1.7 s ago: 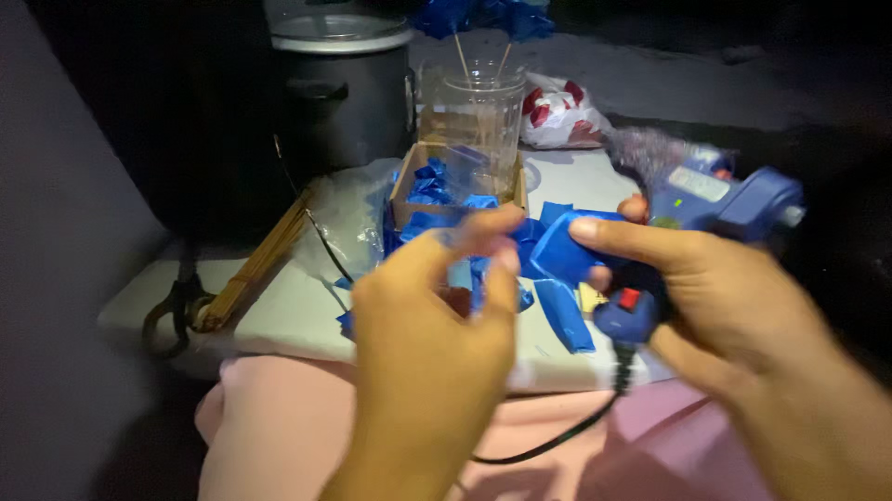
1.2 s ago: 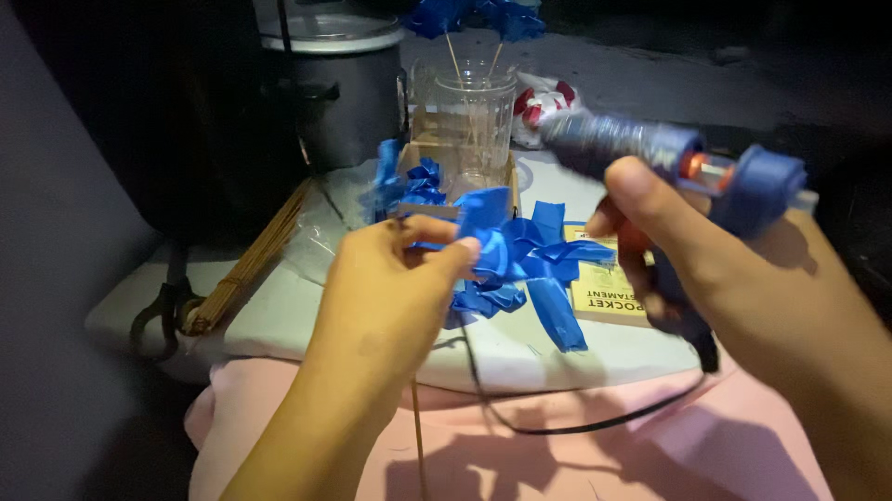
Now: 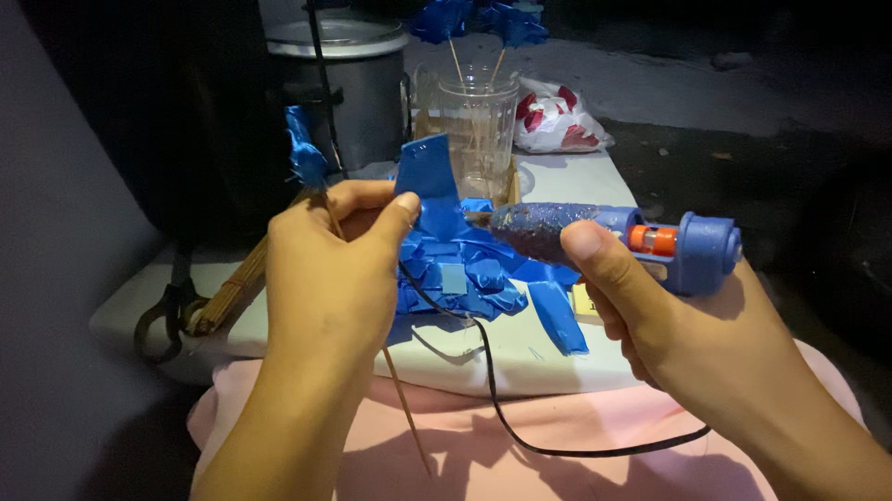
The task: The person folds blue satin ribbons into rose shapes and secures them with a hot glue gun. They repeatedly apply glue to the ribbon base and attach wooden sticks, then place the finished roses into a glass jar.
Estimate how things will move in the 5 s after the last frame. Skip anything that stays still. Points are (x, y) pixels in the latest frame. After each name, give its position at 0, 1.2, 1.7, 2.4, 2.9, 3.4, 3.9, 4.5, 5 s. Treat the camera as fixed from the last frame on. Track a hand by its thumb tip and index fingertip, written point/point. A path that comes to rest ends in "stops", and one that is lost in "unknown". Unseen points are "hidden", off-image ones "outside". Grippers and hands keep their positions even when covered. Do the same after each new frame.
blue hot glue gun: (620, 244) (682, 195) (730, 125) (618, 191) (629, 191) (572, 219) (633, 151) (646, 166) (686, 144)
blue ribbon rose on a wooden stick: (304, 150) (475, 222) (530, 171) (507, 260) (489, 263) (508, 247) (514, 231) (478, 150) (493, 146)
blue satin ribbon petal: (431, 185) (590, 203) (603, 203) (536, 277) (522, 292) (528, 298) (521, 235) (480, 165) (499, 158)
left hand: (411, 202)/(402, 193) (482, 268)/(514, 261) (504, 200)/(513, 229) (525, 296)/(494, 322) (496, 302)/(465, 316) (499, 289)/(480, 297) (487, 242)/(474, 251) (458, 204)/(472, 197) (456, 207)/(485, 222)
right hand: (576, 240)/(608, 310) (624, 198)/(630, 198) (608, 178)/(635, 163) (547, 272)/(581, 244) (542, 269)/(538, 210) (535, 291)/(543, 268) (536, 198)/(558, 191) (504, 213)/(514, 193) (536, 194)/(559, 192)

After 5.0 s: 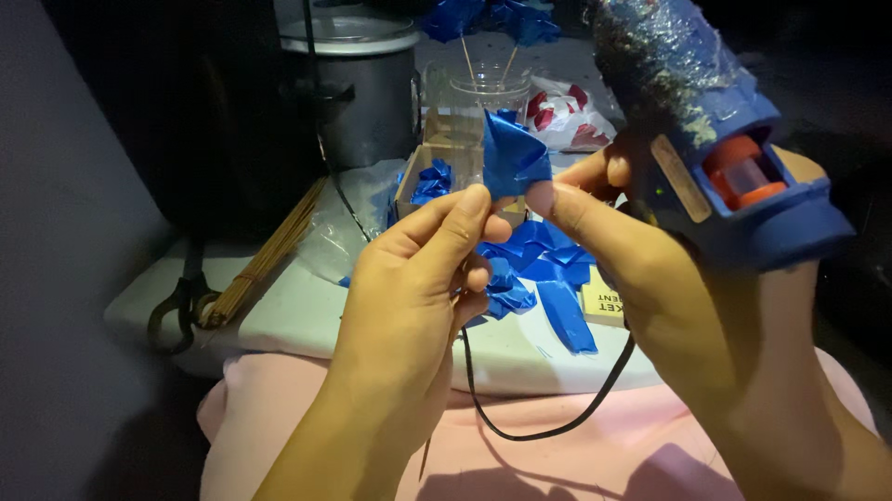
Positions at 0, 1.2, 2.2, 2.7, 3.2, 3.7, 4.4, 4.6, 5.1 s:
blue hot glue gun: (704, 146) (664, 150) (709, 122) (653, 169) (737, 217) (733, 233) (647, 238) (638, 235) (641, 251)
blue ribbon rose on a wooden stick: (509, 146) (574, 178) (527, 181) (563, 180) (477, 195) (492, 242) (496, 197) (522, 204) (466, 180)
blue satin ribbon petal: (514, 157) (570, 187) (527, 186) (560, 186) hidden hidden hidden hidden hidden
blue satin ribbon petal: hidden hidden hidden hidden hidden hidden (522, 263) (550, 265) (540, 229)
left hand: (469, 206)/(497, 221) (529, 213)/(564, 269) (488, 222)/(530, 258) (516, 230)/(558, 280) (519, 261)/(482, 281) (471, 266)/(469, 257) (493, 239)/(486, 263) (532, 227)/(543, 271) (524, 234)/(516, 231)
right hand: (551, 194)/(574, 192) (577, 208)/(565, 202) (581, 181)/(566, 156) (567, 214)/(573, 198) (665, 221)/(671, 230) (663, 232)/(653, 245) (579, 269)/(585, 249) (570, 275)/(590, 261) (577, 268)/(581, 265)

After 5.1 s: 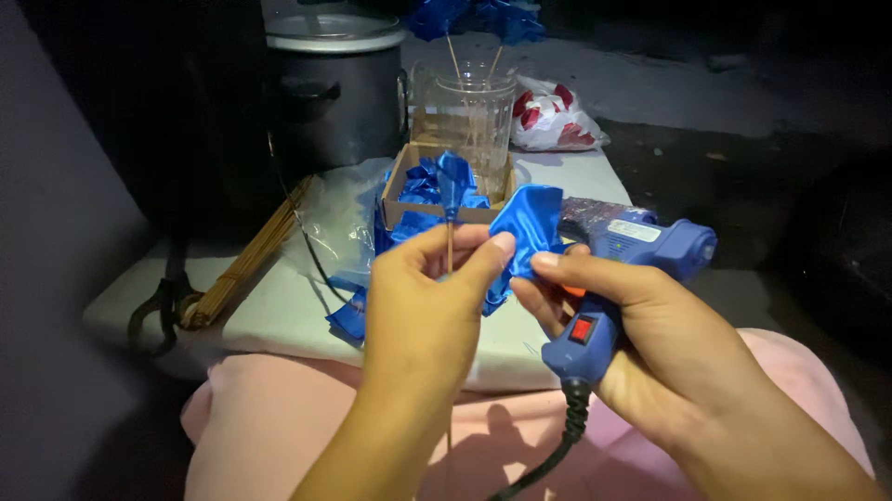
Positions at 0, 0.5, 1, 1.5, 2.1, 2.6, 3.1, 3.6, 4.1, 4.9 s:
blue hot glue gun: (627, 250) (631, 221) (667, 201) (640, 231) (622, 212) (589, 247) (628, 196) (655, 194) (743, 138) (619, 141)
blue ribbon rose on a wooden stick: (452, 181) (474, 173) (493, 171) (357, 136) (360, 115) (308, 85) (420, 165) (466, 192) (463, 152) (495, 226)
blue satin ribbon petal: (527, 230) (517, 243) (531, 255) (457, 210) (452, 201) (413, 165) (528, 195) (547, 202) (632, 152) (527, 247)
left hand: (510, 235)/(503, 232) (515, 259)/(519, 250) (519, 245)/(498, 245) (435, 196)/(426, 213) (429, 187)/(417, 191) (396, 155)/(384, 157) (488, 178)/(491, 212) (478, 229)/(512, 246) (439, 200)/(478, 214) (491, 259)/(462, 292)
right hand: (564, 268)/(568, 265) (547, 245)/(562, 230) (573, 228)/(602, 204) (609, 224)/(599, 283) (588, 212)/(599, 283) (554, 262)/(590, 321) (565, 209)/(557, 218) (592, 201)/(595, 194) (661, 161)/(684, 144) (545, 242)/(571, 203)

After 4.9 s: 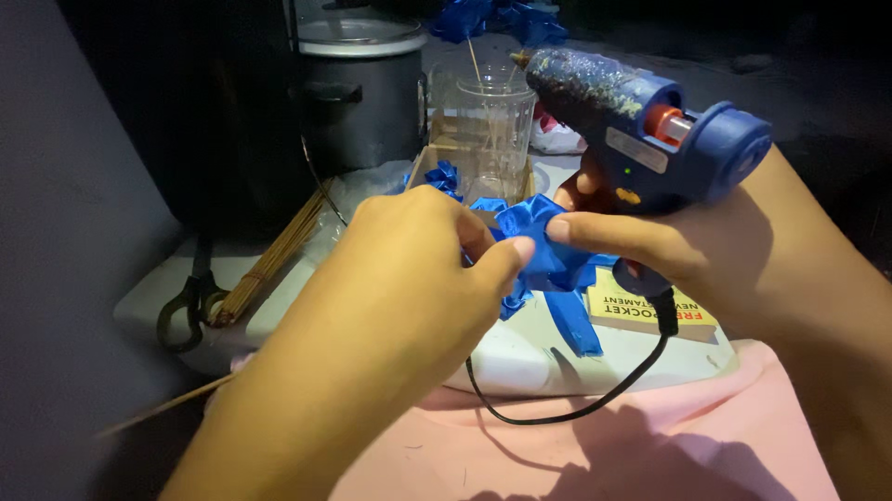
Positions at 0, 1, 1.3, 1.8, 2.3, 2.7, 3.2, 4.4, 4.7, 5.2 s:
blue hot glue gun: (641, 139) (584, 205) (685, 123) (720, 137) (730, 135) (743, 116) (750, 106) (730, 103) (734, 98) (690, 135)
blue ribbon rose on a wooden stick: (516, 223) (520, 244) (544, 214) (476, 110) (488, 109) (512, 124) (531, 137) (537, 182) (542, 186) (551, 163)
blue satin ribbon petal: (546, 244) (550, 286) (556, 226) (476, 134) (488, 130) (517, 131) (534, 143) (536, 192) (545, 193) (548, 173)
left hand: (511, 255)/(481, 287) (527, 270)/(497, 288) (520, 227)/(505, 226) (440, 171)/(467, 164) (451, 166)/(476, 158) (465, 167)/(504, 177) (496, 173)/(525, 222) (512, 213)/(540, 263) (508, 216)/(536, 263) (523, 200)/(550, 248)
right hand: (565, 240)/(591, 201) (547, 276)/(536, 241) (614, 177)/(588, 183) (547, 190)/(571, 175) (548, 170)/(560, 166) (562, 165)/(594, 170) (565, 165)/(589, 166) (578, 183)/(631, 132) (606, 173)/(640, 138) (588, 187)/(594, 170)

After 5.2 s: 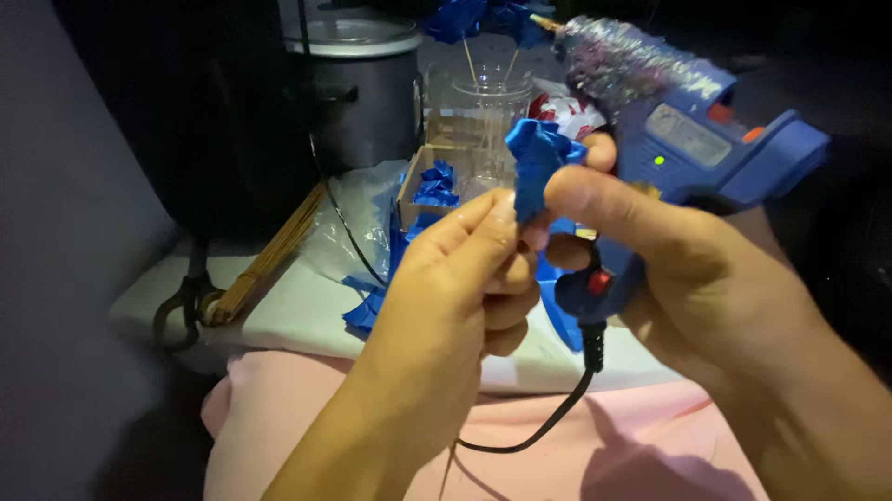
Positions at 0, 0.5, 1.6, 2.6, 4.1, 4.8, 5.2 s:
blue hot glue gun: (676, 136) (757, 188) (655, 215) (647, 238) (610, 251) (655, 202) (762, 160)
blue ribbon rose on a wooden stick: (539, 164) (388, 117) (429, 124) (458, 198) (297, 143) (442, 204) (458, 136)
blue satin ribbon petal: hidden hidden (520, 232) (542, 271) (436, 183) (594, 238) (670, 176)
left hand: (512, 201)/(539, 249) (393, 143)/(416, 176) (509, 183)/(503, 192) (530, 280)/(516, 279) (422, 192)/(414, 185) (536, 229)/(542, 244) (470, 194)/(502, 189)
right hand: (577, 188)/(583, 172) (689, 176)/(666, 198) (571, 235)/(584, 226) (560, 272)/(578, 252) (570, 245)/(598, 325) (614, 224)/(566, 222) (686, 178)/(700, 165)

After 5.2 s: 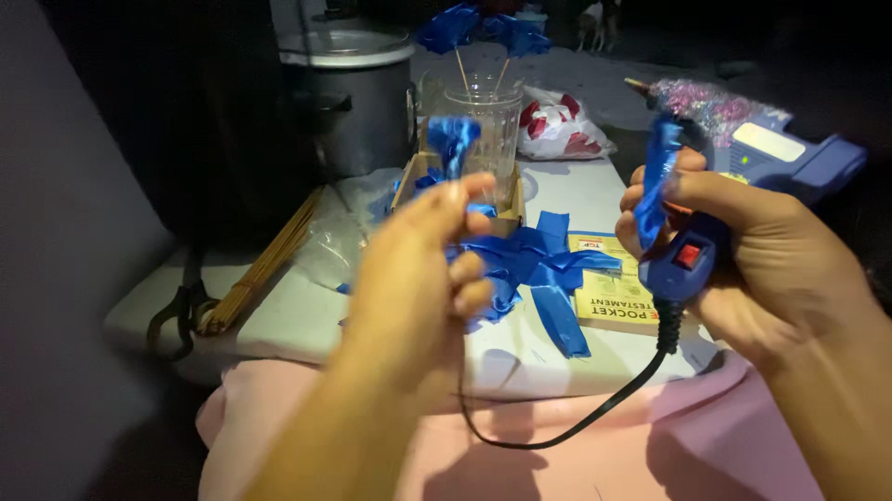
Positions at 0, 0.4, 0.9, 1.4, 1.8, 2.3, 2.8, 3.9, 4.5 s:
blue hot glue gun: (746, 160) (741, 124) (669, 137) (599, 167) (599, 174) (710, 145) (653, 150) (675, 126) (656, 119)
blue ribbon rose on a wooden stick: (452, 143) (530, 201) (533, 202) (526, 235) (532, 250) (494, 136) (493, 131) (502, 137) (518, 144)
blue satin ribbon petal: (658, 178) (579, 211) (547, 224) (542, 260) (549, 268) (494, 144) (489, 140) (502, 144) (516, 154)
left hand: (464, 199)/(496, 193) (491, 243)/(493, 251) (527, 234)/(497, 254) (513, 255)/(493, 267) (530, 249)/(498, 264) (471, 185)/(474, 166) (474, 179)/(477, 159) (489, 197)/(509, 177) (499, 210)/(518, 190)
right hand: (673, 179)/(686, 166) (617, 195)/(650, 149) (564, 202)/(590, 184) (535, 231)/(530, 180) (555, 246)/(560, 234) (576, 177)/(613, 161) (507, 173)/(530, 166) (537, 172)/(544, 173) (541, 171)/(542, 174)

